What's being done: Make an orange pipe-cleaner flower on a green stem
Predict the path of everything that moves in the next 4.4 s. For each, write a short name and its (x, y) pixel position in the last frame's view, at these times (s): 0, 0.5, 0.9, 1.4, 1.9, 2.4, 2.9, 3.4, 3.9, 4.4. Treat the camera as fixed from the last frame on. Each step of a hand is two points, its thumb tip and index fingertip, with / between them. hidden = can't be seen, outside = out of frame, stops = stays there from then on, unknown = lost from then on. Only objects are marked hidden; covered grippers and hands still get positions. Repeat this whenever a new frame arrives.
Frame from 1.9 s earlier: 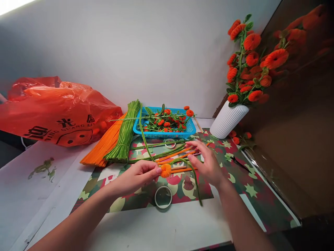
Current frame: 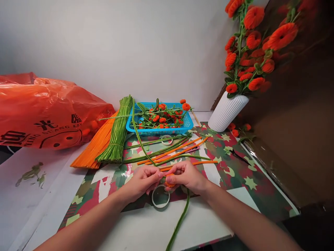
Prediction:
orange pipe-cleaner flower with green stem: (169, 183) (171, 182) (168, 171) (164, 169) (163, 164) (162, 163) (163, 166) (160, 163) (162, 168) (162, 168)
left hand: (164, 173)/(152, 186) (166, 175)/(153, 188) (159, 166)/(151, 182) (165, 175)/(166, 166) (163, 166)/(162, 159) (165, 165)/(164, 162) (166, 167)/(165, 167) (165, 164)/(163, 156) (168, 168)/(168, 166) (168, 167)/(168, 167)
right hand: (166, 184)/(165, 178) (168, 182)/(169, 180) (172, 166)/(172, 176) (174, 163)/(175, 176) (171, 166)/(171, 179) (168, 167)/(167, 179) (171, 164)/(171, 177) (171, 163)/(169, 176) (170, 166)/(171, 179) (169, 170)/(172, 183)

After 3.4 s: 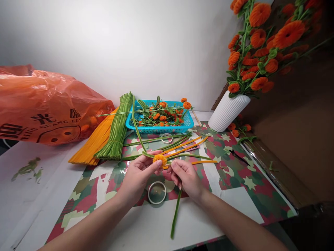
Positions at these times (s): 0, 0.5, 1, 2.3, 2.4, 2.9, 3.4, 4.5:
orange pipe-cleaner flower with green stem: (160, 161) (162, 166) (162, 166) (166, 179) (167, 179) (167, 176) (165, 178) (166, 167)
left hand: (164, 162)/(163, 154) (168, 166)/(167, 164) (168, 165)/(167, 165) (172, 173)/(168, 185) (173, 173)/(170, 187) (174, 174)/(171, 189) (175, 177)/(172, 197) (167, 174)/(166, 167)
right hand: (171, 161)/(168, 174) (169, 164)/(170, 178) (168, 168)/(172, 181) (167, 164)/(164, 168) (169, 162)/(166, 167) (173, 158)/(172, 164) (172, 161)/(169, 167) (173, 161)/(175, 161)

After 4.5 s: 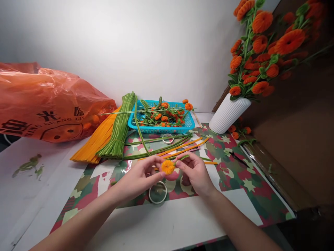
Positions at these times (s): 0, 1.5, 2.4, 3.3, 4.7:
orange pipe-cleaner flower with green stem: (168, 167) (167, 166) (160, 173) (160, 176) (170, 167)
left hand: (168, 174)/(167, 167) (166, 171)/(159, 176) (168, 176)/(168, 169) (166, 177)/(165, 180) (166, 169)/(163, 177)
right hand: (175, 161)/(176, 161) (184, 154)/(182, 156) (167, 171)/(166, 170) (169, 165)/(170, 166) (176, 160)/(172, 165)

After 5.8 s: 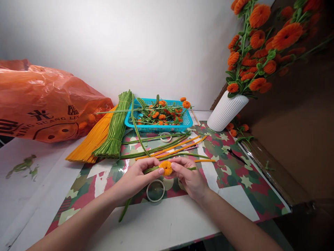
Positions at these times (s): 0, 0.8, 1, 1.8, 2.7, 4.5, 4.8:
orange pipe-cleaner flower with green stem: (166, 168) (167, 167) (166, 169) (166, 165) (165, 165) (158, 172) (158, 173)
left hand: (164, 169)/(161, 173) (155, 163)/(148, 161) (162, 165)/(162, 169) (163, 164)/(161, 160) (161, 161)/(157, 159) (159, 160)/(162, 173) (160, 159)/(161, 171)
right hand: (171, 163)/(168, 162) (172, 175)/(171, 177) (173, 176)/(168, 184) (173, 165)/(173, 164) (171, 168)/(171, 162) (163, 176)/(159, 176) (161, 180)/(158, 171)

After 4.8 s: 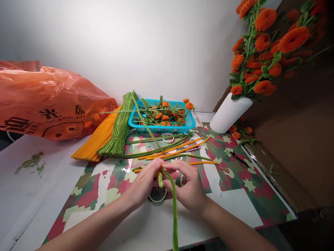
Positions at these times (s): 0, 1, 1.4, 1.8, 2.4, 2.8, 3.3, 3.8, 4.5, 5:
orange pipe-cleaner flower with green stem: (161, 174) (165, 168) (166, 168) (168, 170) (167, 169) (170, 171) (165, 173) (164, 175) (168, 170) (169, 172)
left hand: (163, 160)/(164, 171) (169, 170)/(173, 163) (170, 171)/(172, 165) (170, 175)/(175, 167) (171, 173)/(173, 165) (166, 176)/(175, 172) (171, 172)/(168, 169) (169, 168)/(164, 173) (165, 167)/(166, 172) (167, 167)/(169, 169)
right hand: (163, 180)/(161, 171) (172, 174)/(166, 176) (174, 175)/(169, 180) (172, 166)/(178, 168) (175, 172)/(173, 176) (173, 167)/(175, 169) (170, 171)/(171, 169) (168, 174)/(169, 174) (170, 169)/(170, 168) (174, 168)/(168, 168)

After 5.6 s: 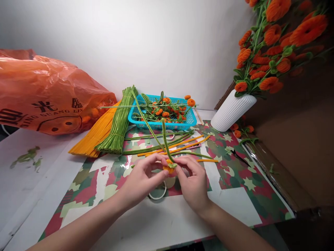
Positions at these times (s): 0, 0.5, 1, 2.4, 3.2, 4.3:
left hand: (172, 169)/(168, 169) (167, 169)/(171, 169) (166, 169)/(170, 172) (162, 154)/(166, 163) (169, 161)/(164, 161) (169, 162)/(159, 164)
right hand: (176, 164)/(170, 162) (174, 166)/(172, 161) (170, 173)/(165, 170) (175, 168)/(170, 169) (172, 169)/(167, 169) (175, 168)/(165, 166)

